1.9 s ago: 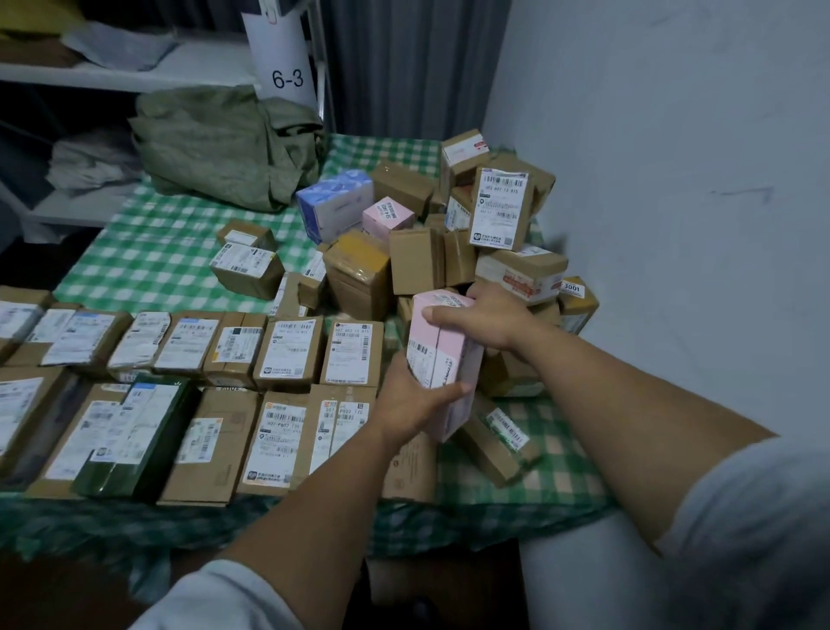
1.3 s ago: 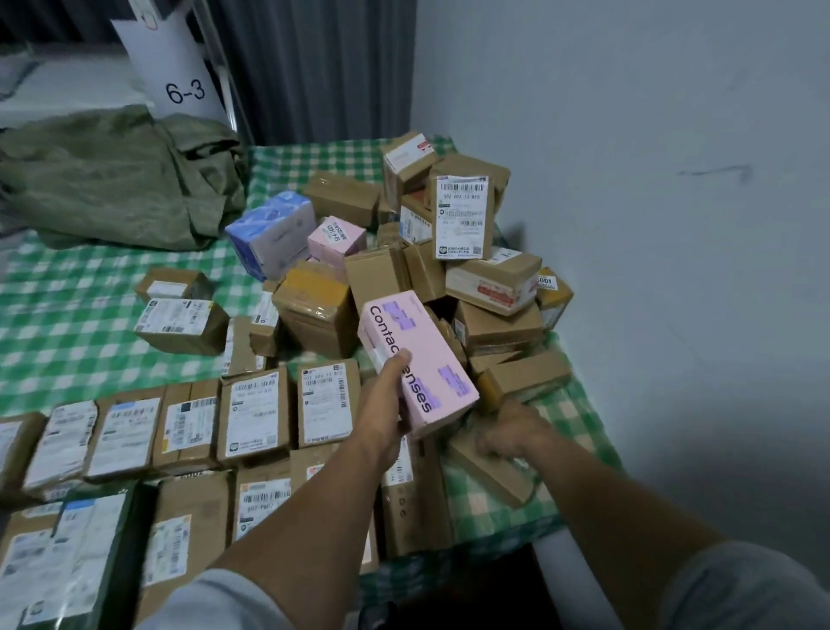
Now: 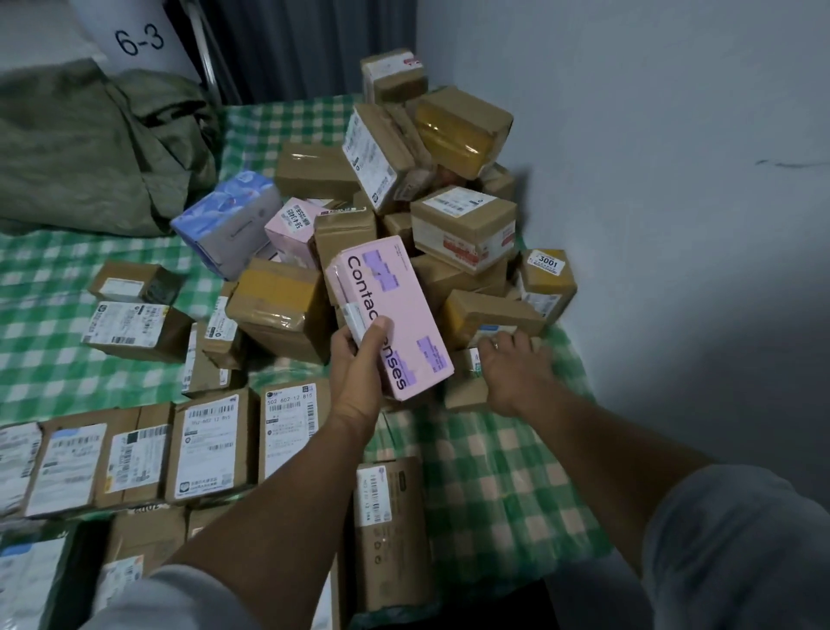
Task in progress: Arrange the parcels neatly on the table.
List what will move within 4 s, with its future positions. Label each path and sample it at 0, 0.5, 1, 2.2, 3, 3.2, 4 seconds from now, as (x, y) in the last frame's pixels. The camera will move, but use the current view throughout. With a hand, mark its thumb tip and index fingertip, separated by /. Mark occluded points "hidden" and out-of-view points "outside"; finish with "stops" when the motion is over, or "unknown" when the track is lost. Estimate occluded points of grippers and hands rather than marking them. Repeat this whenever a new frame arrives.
pink contact lenses box: (390, 316) (393, 342) (397, 383) (418, 437) (464, 513) (463, 527) (450, 512)
small cardboard box with green-printed tape: (486, 377) (479, 391) (476, 419) hidden (488, 451) stops
left hand: (381, 321)/(373, 323) (385, 343)/(372, 346) (393, 388)/(374, 389) (406, 479)/(395, 451) unknown
right hand: (492, 391)/(484, 343) (474, 414)/(484, 360) (483, 425)/(489, 392) (427, 417)/(429, 410) (465, 522)/(465, 509) (466, 537)/(467, 528) (473, 512)/(462, 513)

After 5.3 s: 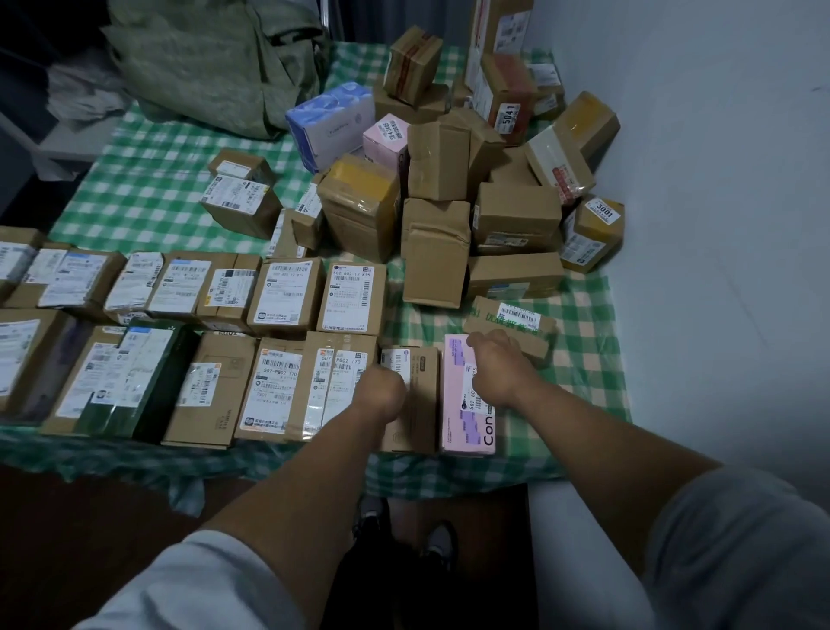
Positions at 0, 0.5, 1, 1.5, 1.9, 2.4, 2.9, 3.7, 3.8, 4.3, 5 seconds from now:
cardboard box with yellow-cornered white label: (434, 268) (434, 268) (434, 268) (434, 265) (434, 241) (411, 256) (404, 225) (409, 219) (413, 231) (407, 267) (415, 261)
left hand: (398, 388)/(399, 390) (386, 328)/(398, 322) (398, 268)/(402, 257) (416, 217)/(419, 230) (394, 201)/(413, 222) (390, 260)/(399, 254) (404, 246)/(412, 242) (398, 242)/(411, 256) (404, 253)/(414, 268) (357, 292)/(361, 294) (365, 276)/(370, 277)
right hand: (490, 373)/(473, 345) (488, 312)/(479, 296) (462, 276)/(464, 261) (465, 243)/(467, 238) (470, 196)/(468, 222) (438, 268)/(447, 260) (425, 241)/(434, 255) (427, 236)/(435, 243) (421, 254)/(427, 257) (409, 292)/(421, 288) (458, 286)/(464, 286)

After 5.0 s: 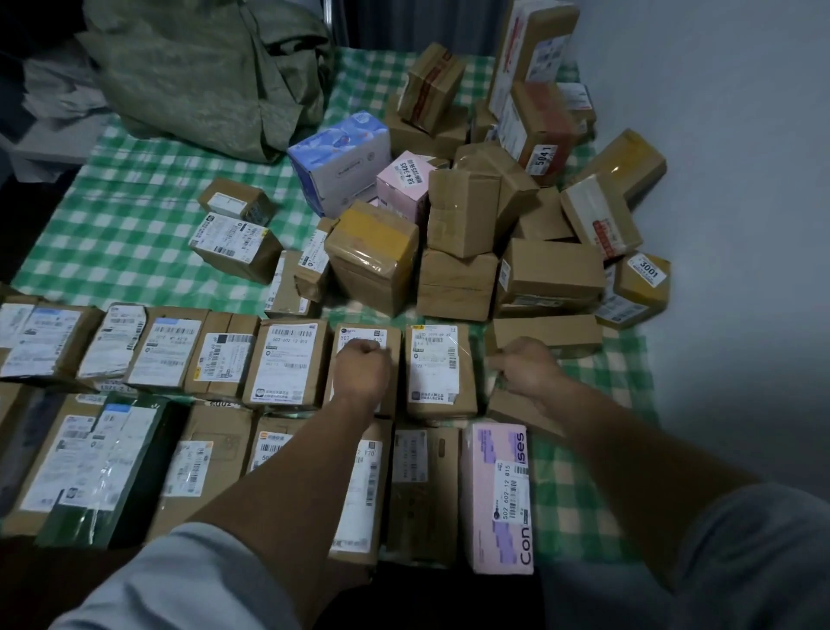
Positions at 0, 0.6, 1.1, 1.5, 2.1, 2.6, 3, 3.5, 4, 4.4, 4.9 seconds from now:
small cardboard box with green-printed tape: (521, 407) (527, 395) (533, 400) (529, 398) (534, 369) (463, 332) (409, 331) (414, 333) (425, 333) (404, 332) (399, 327)
brown cardboard box with wraparound white label: (550, 275) (550, 275) (550, 275) (550, 275) (550, 275) (550, 275) (545, 272) (541, 275) (542, 276) (545, 265) (524, 315)
left hand: (382, 352)/(386, 351) (489, 383)/(491, 375) (480, 371)/(485, 372) (472, 357)/(476, 354) (478, 345)/(478, 342) (438, 317)/(427, 318) (380, 314)/(366, 306) (386, 297)/(360, 286) (408, 311)/(415, 300) (432, 304)/(434, 292) (481, 305)/(493, 311)
right hand: (486, 360)/(492, 359) (549, 416)/(553, 385) (546, 384)/(558, 361) (543, 428)/(549, 379) (539, 401)/(556, 341) (530, 305)/(546, 289) (546, 297)/(556, 242) (558, 294)/(564, 251) (540, 298)/(545, 236) (544, 286)/(559, 239) (546, 298)/(529, 303)

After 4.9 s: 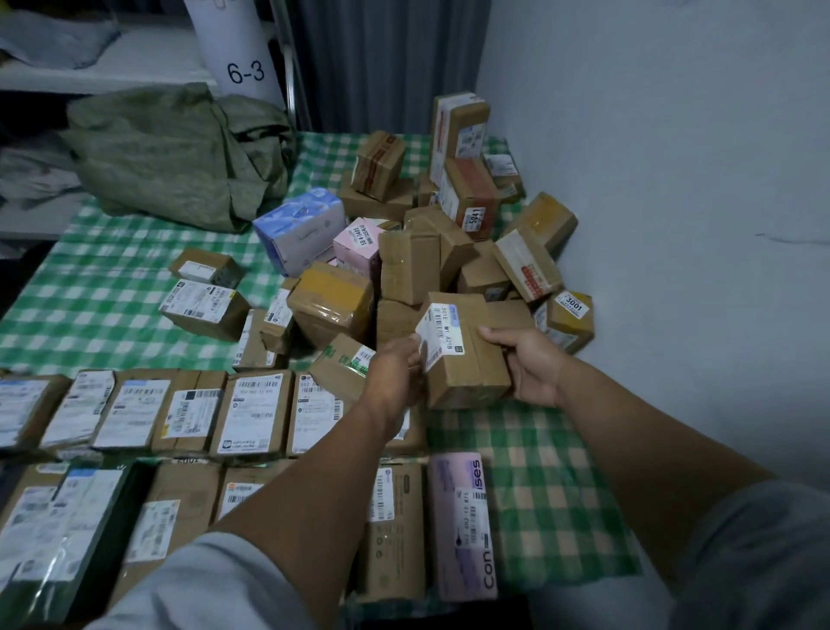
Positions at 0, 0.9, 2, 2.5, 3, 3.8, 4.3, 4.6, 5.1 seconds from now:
small cardboard box with green-printed tape: (353, 370) (354, 370) (370, 375) (364, 375) (362, 378) (362, 374) (369, 370) (369, 362) (394, 398)
brown cardboard box with wraparound white label: (462, 351) (471, 405) (450, 412) stops
long narrow cardboard box with yellow tape: (488, 362) (488, 362) (488, 362) (488, 362) (488, 362) (486, 352) (490, 349) (505, 362) (515, 452)
left hand: (422, 345)/(433, 349) (406, 369)/(411, 365) (357, 376)/(344, 365) (383, 377)/(335, 395) (382, 381)/(360, 399) (364, 347)/(323, 374) (370, 347)/(336, 364) (361, 344)/(328, 349) (391, 375)/(369, 377)
right hand: (476, 335)/(464, 340) (468, 381)/(462, 395) (466, 409)/(467, 414) (444, 462)/(470, 456) (424, 480)/(484, 449) (489, 378)/(494, 349) (494, 366)/(494, 342) (513, 361)/(520, 355) (531, 449)/(545, 457)

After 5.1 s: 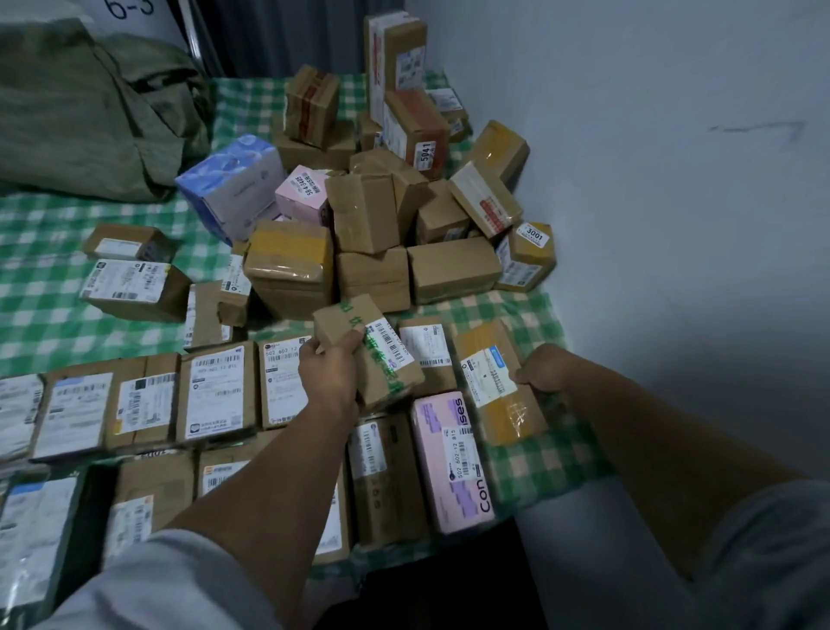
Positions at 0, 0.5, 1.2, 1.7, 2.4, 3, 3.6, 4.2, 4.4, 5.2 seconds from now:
small cardboard box with green-printed tape: (370, 351) (392, 377) (411, 400) (426, 397) (412, 419) (421, 409) (455, 360) (497, 323) (490, 325) (482, 320)
long narrow cardboard box with yellow tape: (499, 382) (517, 415) (519, 389) (509, 432) (495, 448) stops
left hand: (364, 327)/(340, 334) (391, 356)/(369, 363) (405, 384)/(393, 384) (419, 380)/(403, 380) (407, 398)/(388, 399) (416, 390)/(402, 388) (457, 331)/(435, 338) (467, 330)/(469, 325) (449, 340)/(456, 339) (447, 290)/(451, 311)
right hand: (512, 379)/(526, 384) (539, 407)/(539, 408) (519, 429)/(544, 382) (521, 445)/(511, 437) (490, 459)/(485, 452) (495, 425)/(507, 418) (462, 346)/(459, 360) (487, 319)/(494, 325) (486, 320)/(491, 328) (500, 348)/(485, 301)

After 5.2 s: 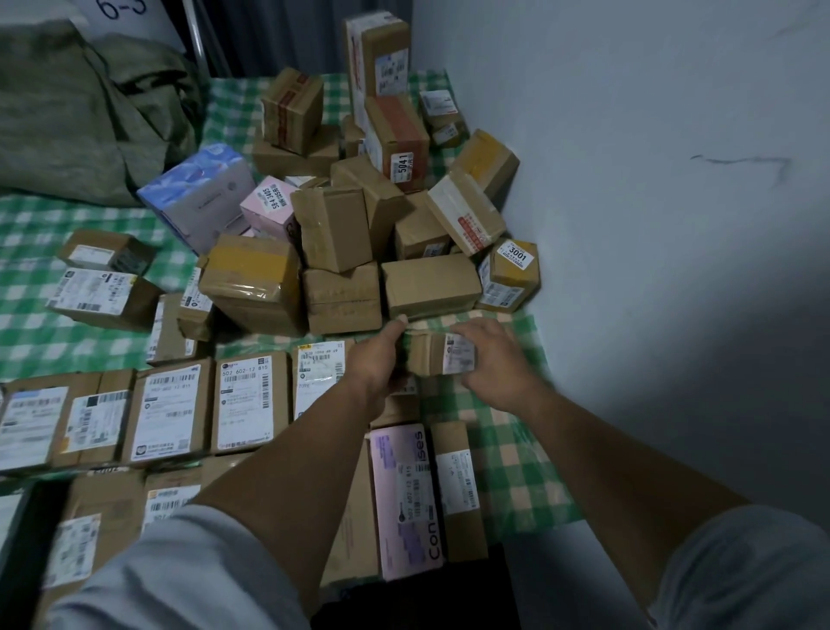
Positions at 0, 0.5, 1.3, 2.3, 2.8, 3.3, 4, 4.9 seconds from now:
small cardboard box with green-printed tape: (438, 352) (458, 358) (427, 375) (420, 387) (420, 387) (420, 387) hidden hidden
large cardboard box with yellow-taped end: (253, 283) (253, 283) (253, 283) (253, 282) (260, 283) (255, 244) (289, 285) (438, 406)
left hand: (405, 317)/(412, 338) (396, 380)/(391, 385) (387, 371)/(383, 375) (253, 281)/(215, 285) (255, 290)/(227, 293) (160, 224)/(189, 240) (197, 283)/(240, 300) (435, 424)/(437, 355)
right hand: (463, 380)/(451, 328) (442, 362)/(458, 361) (447, 367)/(459, 371) (347, 273)/(344, 273) (267, 297)/(272, 280) (254, 207)/(285, 225) (295, 285)/(324, 285) (482, 421)/(438, 316)

